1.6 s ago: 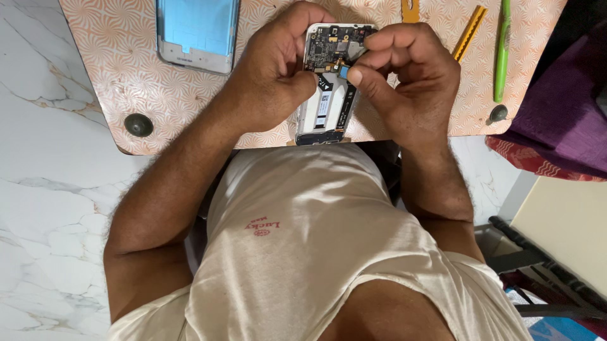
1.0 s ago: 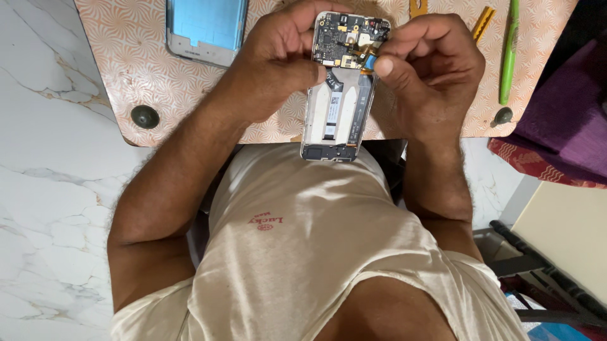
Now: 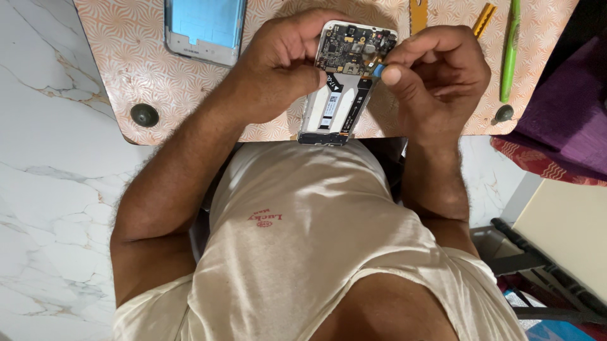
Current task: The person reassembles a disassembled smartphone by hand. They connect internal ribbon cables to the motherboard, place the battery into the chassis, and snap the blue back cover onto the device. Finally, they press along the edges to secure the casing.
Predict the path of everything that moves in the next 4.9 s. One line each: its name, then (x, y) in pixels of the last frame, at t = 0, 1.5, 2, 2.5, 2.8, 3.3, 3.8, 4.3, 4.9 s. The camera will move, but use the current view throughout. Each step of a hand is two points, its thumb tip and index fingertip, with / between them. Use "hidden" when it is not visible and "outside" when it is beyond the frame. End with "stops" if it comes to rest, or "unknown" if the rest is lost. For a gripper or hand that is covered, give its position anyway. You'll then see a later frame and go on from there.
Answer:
right hand: (388, 68)/(416, 47) (365, 73)/(390, 49) (364, 73)/(390, 52) (361, 74)/(385, 53) (357, 75)/(382, 51) (348, 82)/(380, 47) (342, 78)/(356, 59) stops

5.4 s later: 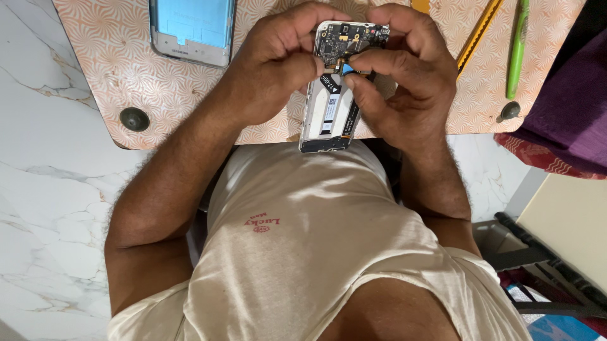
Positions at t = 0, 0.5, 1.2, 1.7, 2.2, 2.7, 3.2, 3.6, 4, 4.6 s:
left hand: (321, 63)/(351, 29) (322, 66)/(345, 39) (320, 63)/(342, 24) (318, 59)/(340, 23) (318, 58)/(338, 27) (317, 59)/(337, 32) (319, 60)/(340, 38) (309, 65)/(341, 37) (319, 69)/(344, 34) (317, 63)/(342, 38)
right hand: (345, 77)/(355, 58) (344, 78)/(355, 59) (348, 70)/(384, 2) (343, 74)/(354, 51) (338, 73)/(353, 53) stops

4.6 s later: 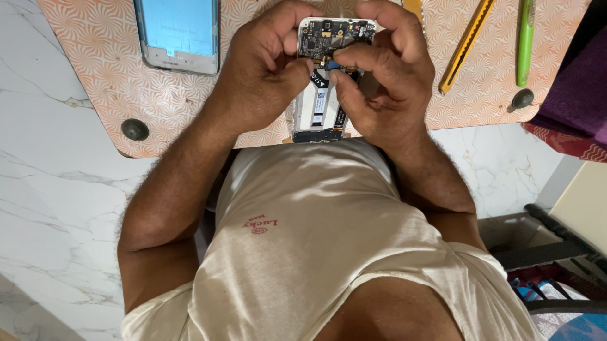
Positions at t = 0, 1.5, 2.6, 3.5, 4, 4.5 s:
right hand: (330, 71)/(342, 51) (337, 69)/(367, 21) (326, 67)/(350, 15) (326, 68)/(341, 21) (326, 68)/(341, 18) (318, 66)/(334, 23)

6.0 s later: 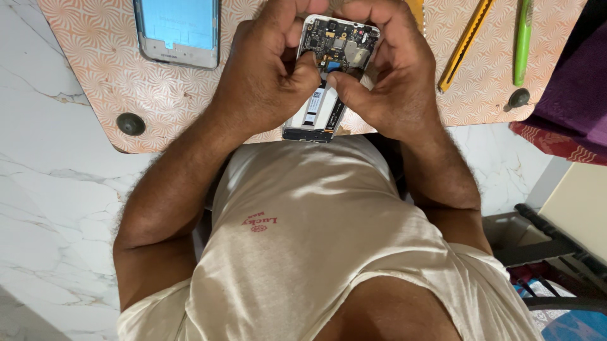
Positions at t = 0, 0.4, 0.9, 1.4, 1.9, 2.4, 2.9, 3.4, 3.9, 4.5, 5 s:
opened white smartphone with exposed motherboard: (325, 81) (325, 81) (329, 81) (323, 79) (327, 82) (325, 76) (332, 59) (340, 65) (344, 70) (340, 73) (329, 70)
left hand: (305, 55)/(319, 8) (306, 57)/(320, 10) (291, 55)/(317, 0) (304, 56)/(317, 4) (317, 60)/(323, 11) (317, 39)/(319, 9) (295, 14)/outside (296, 26)/(310, 3) (300, 31)/(315, 12) (301, 48)/outside (308, 45)/(310, 8)
right hand: (330, 78)/(353, 15) (331, 77)/(349, 23) (334, 73)/(353, 20) (330, 79)/(349, 13) (332, 76)/(348, 26) (329, 80)/(358, 20) (347, 56)/outside (352, 59)/outside (358, 63)/outside (354, 65)/outside (335, 67)/outside

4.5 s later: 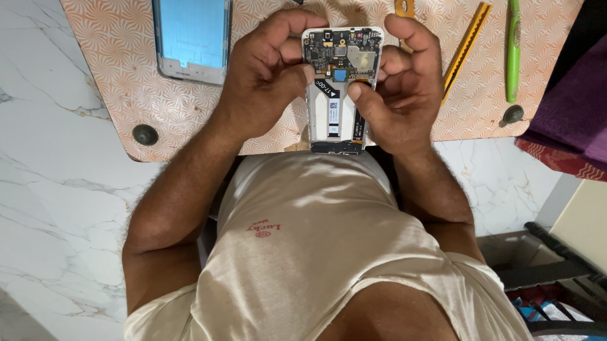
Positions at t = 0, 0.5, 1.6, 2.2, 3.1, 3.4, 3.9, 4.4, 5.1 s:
left hand: (306, 69)/(319, 25) (312, 66)/(314, 35) (322, 65)/(316, 36) (323, 62)/(317, 41) (308, 51)/(318, 37) (308, 49)/(316, 36) (310, 52)/(316, 43) (301, 58)/(315, 43) (303, 60)/(317, 44)
right hand: (353, 84)/(398, 17) (336, 85)/(380, 10) (331, 86)/(365, 27) (331, 83)/(364, 29) (338, 79)/(349, 55) (336, 77)/(342, 59) (332, 76)/(345, 64) (336, 85)/(349, 73) (340, 90)/(349, 78)

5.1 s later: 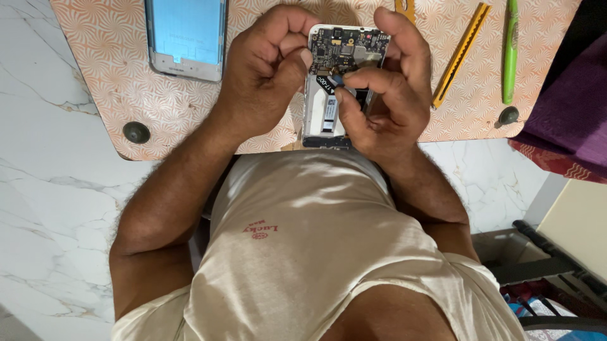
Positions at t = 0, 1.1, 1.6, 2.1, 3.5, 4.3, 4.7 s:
left hand: (300, 55)/(316, 39) (309, 69)/(326, 25) (307, 70)/(324, 33) (307, 68)/(326, 27) (303, 68)/(329, 23) (307, 60)/(327, 35) (319, 69)/(325, 36)
right hand: (339, 87)/(349, 75) (347, 83)/(368, 58) (347, 87)/(367, 66) (345, 90)/(367, 66) (349, 77)/(369, 49) stops

